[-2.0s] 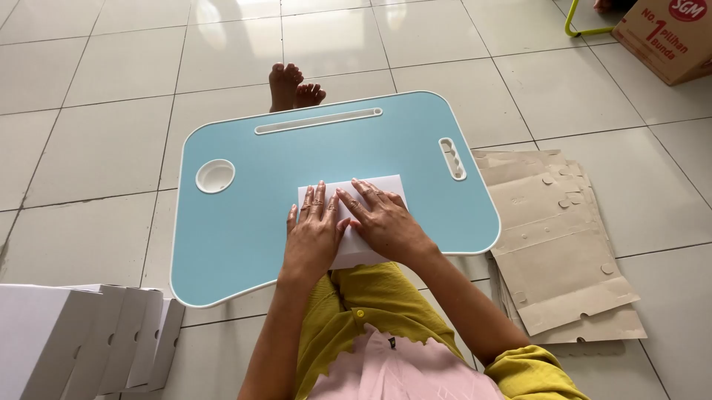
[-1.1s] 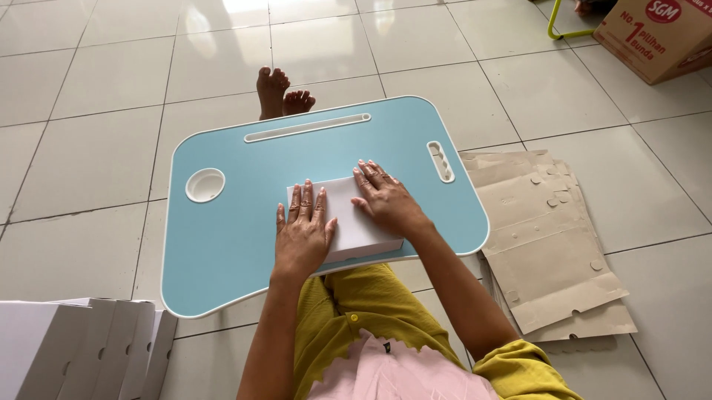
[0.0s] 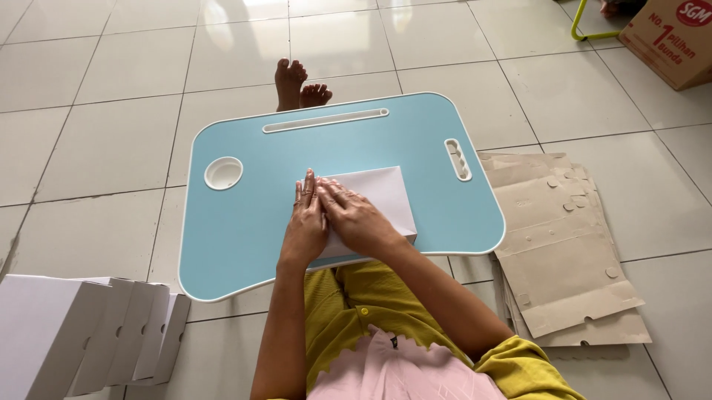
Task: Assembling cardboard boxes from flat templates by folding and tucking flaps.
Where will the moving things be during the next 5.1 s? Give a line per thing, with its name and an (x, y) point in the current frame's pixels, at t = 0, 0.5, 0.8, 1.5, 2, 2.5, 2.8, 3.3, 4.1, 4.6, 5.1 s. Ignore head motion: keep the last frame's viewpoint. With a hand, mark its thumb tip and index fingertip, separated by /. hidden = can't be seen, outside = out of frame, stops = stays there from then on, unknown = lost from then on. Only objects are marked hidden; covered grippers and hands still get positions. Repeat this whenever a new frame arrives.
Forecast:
white cardboard box: (359, 211) (353, 213) (346, 216) (112, 244) outside outside stops
flat cardboard box template: (558, 247) (558, 247) (558, 247) (558, 247) (558, 247) (558, 247) (558, 247) (558, 247) (558, 247) (530, 223) (512, 185)
left hand: (322, 214)/(318, 181) (306, 211)/(298, 178) (318, 251)/(291, 218) (137, 298)/(62, 304) outside (31, 329)/outside (239, 237)/(226, 218) (331, 209)/(321, 188) (451, 191)/(452, 165) (430, 186)/(431, 163) (413, 178)/(415, 155)
right hand: (326, 215)/(318, 190) (387, 206)/(389, 173) (385, 209)/(392, 181) (180, 219)/(167, 191) (48, 264)/(14, 236) (138, 241)/(118, 214) (237, 217)/(240, 197) (330, 199)/(334, 181) (477, 244)/(500, 226) (480, 228)/(483, 228) (544, 169)/(542, 178)

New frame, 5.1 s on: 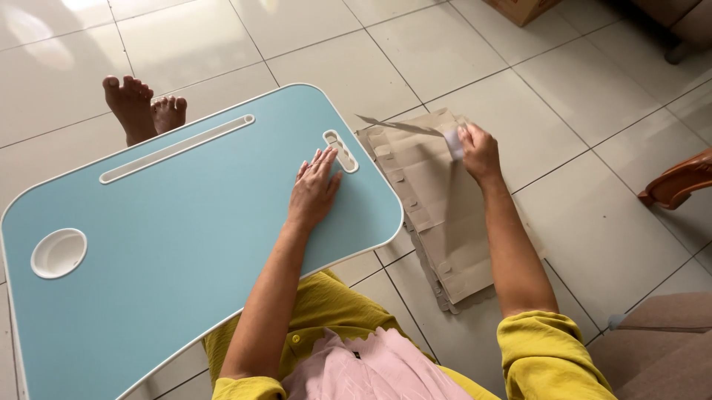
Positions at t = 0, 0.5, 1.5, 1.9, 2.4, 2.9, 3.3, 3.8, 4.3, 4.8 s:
flat cardboard box template: (445, 167) (210, 223) (178, 302) (143, 326) (157, 314) (160, 312) (173, 302) (149, 347) outside (181, 285)
left hand: (341, 175)/(336, 150) (133, 198)/(158, 182) (221, 390)/(210, 338) (208, 345)/(184, 321) (290, 333)/(273, 301) (249, 338)/(240, 303) (250, 334)/(262, 291) (220, 363)/(213, 337) (162, 308)/(81, 291) (214, 259)/(196, 229)
right hand: (461, 132)/(460, 140) (276, 237)/(274, 241) (344, 325)/(313, 293) (340, 258)/(336, 237) (269, 347)/(260, 299) (317, 304)/(324, 248) (290, 326)/(284, 272) (347, 284)/(337, 274) (321, 202)/(319, 179) (289, 184)/(290, 158)

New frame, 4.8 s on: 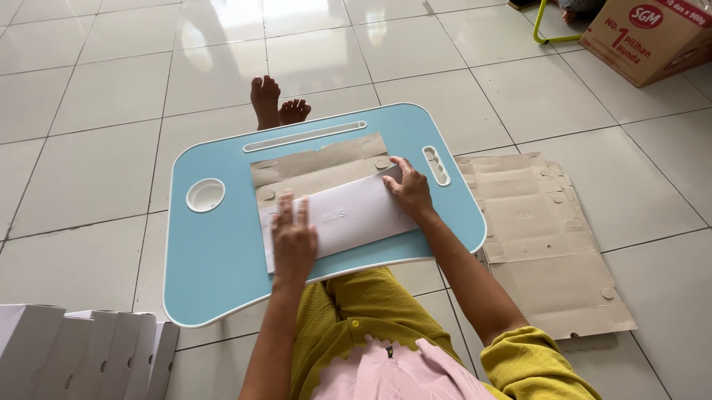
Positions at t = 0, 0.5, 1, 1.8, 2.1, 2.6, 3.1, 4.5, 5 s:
left hand: (310, 227)/(305, 198) (353, 233)/(342, 203) (357, 232)/(339, 204) (357, 232)/(342, 203) (360, 235)/(343, 204) (345, 205)/(331, 182) (311, 193)/(297, 177) (364, 190)/(357, 166) (362, 190)/(355, 167)
right hand: (384, 177)/(389, 157) (344, 205)/(334, 192) (331, 166)/(330, 152) (325, 141)/(334, 144) (328, 153)/(340, 157) (335, 176)/(337, 167) (332, 172)/(333, 164) (370, 183)/(368, 170) (390, 232)/(386, 215)

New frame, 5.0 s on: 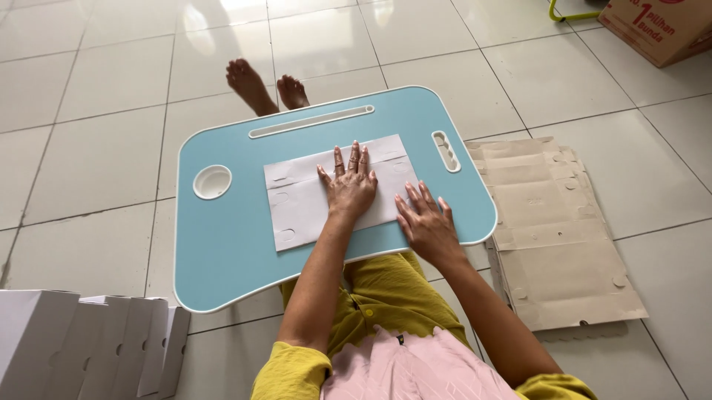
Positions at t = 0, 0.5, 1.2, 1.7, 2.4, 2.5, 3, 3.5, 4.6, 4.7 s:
left hand: (372, 174)/(365, 150) (372, 174)/(365, 150) (300, 183)/(282, 166) (317, 253)/(299, 231) (350, 217)/(331, 199) (362, 209)/(351, 185) (308, 172)/(298, 153) (303, 172)/(295, 154) (344, 165)/(339, 145) (312, 168)/(308, 148)
right hand: (399, 217)/(396, 199) (373, 176)/(370, 156) (376, 168)/(375, 148) (377, 168)/(376, 147) (380, 167)/(380, 145) (380, 166)/(379, 145) (376, 166)/(375, 146) (308, 172)/(303, 152) (370, 149)/(373, 132) (369, 150)/(372, 133)

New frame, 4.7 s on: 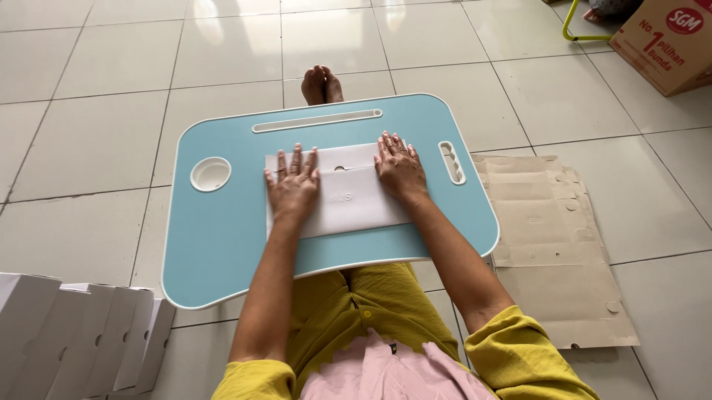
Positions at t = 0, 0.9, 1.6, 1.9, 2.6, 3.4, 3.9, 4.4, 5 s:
flat cardboard box template: (343, 190) (342, 188) (343, 189) (344, 188) (345, 191) (342, 193) (343, 205) (349, 209) (347, 199)
left hand: (317, 172)/(314, 151) (296, 171)/(290, 151) (273, 172)/(263, 147) (279, 200)/(267, 176) (303, 215)/(282, 178) (303, 215)/(288, 178) (310, 223)/(295, 178) (312, 214)/(299, 179) (294, 221)/(289, 223)
right hand: (376, 157)/(380, 140) (326, 168)/(328, 150) (415, 146)/(415, 124) (413, 172)/(407, 159) (396, 180)/(403, 160) (389, 186)/(404, 157) (385, 194)/(400, 167) (391, 189)/(401, 179) (417, 204)/(418, 202)

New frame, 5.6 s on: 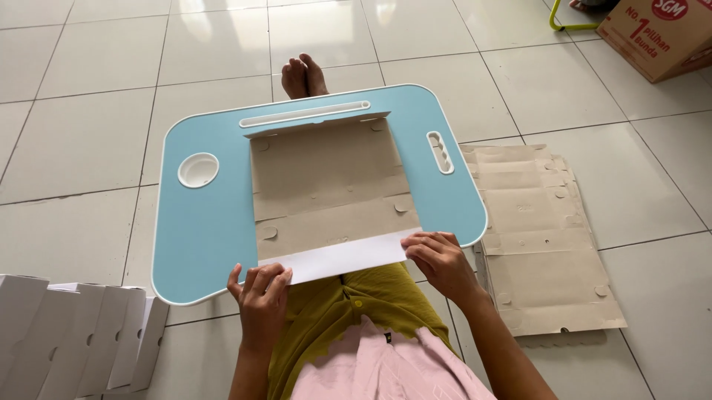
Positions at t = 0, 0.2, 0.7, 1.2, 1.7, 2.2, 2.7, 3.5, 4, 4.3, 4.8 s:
flat cardboard box template: (332, 200) (327, 183) (327, 182) (327, 183) (329, 185) (329, 187) (328, 186) stops
left hand: (288, 276)/(291, 271) (299, 269)/(289, 255) (324, 243)/(320, 233) (282, 267)/(263, 232) (271, 270)/(271, 268) (292, 267)/(293, 263) (333, 277)/(329, 253) (346, 281)/(373, 241) (347, 281)/(373, 242) (342, 283)/(374, 244) (268, 239)/(259, 208)
right hand: (406, 255)/(407, 256) (401, 245)/(400, 235) (331, 259)/(333, 228) (393, 232)/(395, 198) (416, 230)/(408, 208) (409, 242)/(401, 226) (388, 259)/(376, 250) (431, 211)/(431, 188) (401, 198)/(392, 182) (355, 199)/(352, 184) (357, 202)/(350, 183)

